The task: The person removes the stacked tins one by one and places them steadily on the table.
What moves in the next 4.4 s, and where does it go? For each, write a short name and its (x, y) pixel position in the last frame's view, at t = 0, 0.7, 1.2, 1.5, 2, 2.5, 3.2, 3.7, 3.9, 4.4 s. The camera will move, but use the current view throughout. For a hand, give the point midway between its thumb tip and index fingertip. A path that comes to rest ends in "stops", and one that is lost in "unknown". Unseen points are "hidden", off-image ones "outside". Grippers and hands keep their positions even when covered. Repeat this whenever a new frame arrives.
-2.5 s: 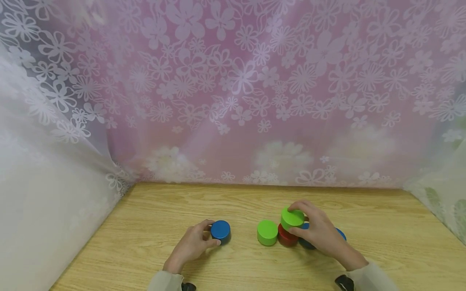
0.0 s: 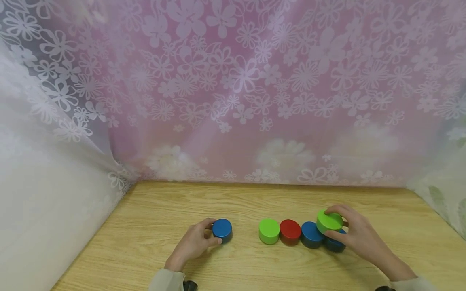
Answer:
round green tin: (329, 223) (340, 224) (354, 223) (357, 225) (358, 228) (361, 232) (360, 240) stops
right hand: (326, 223) (338, 225) (352, 224) (355, 227) (357, 229) (360, 230) (357, 237) (359, 228) (359, 224) (357, 220)

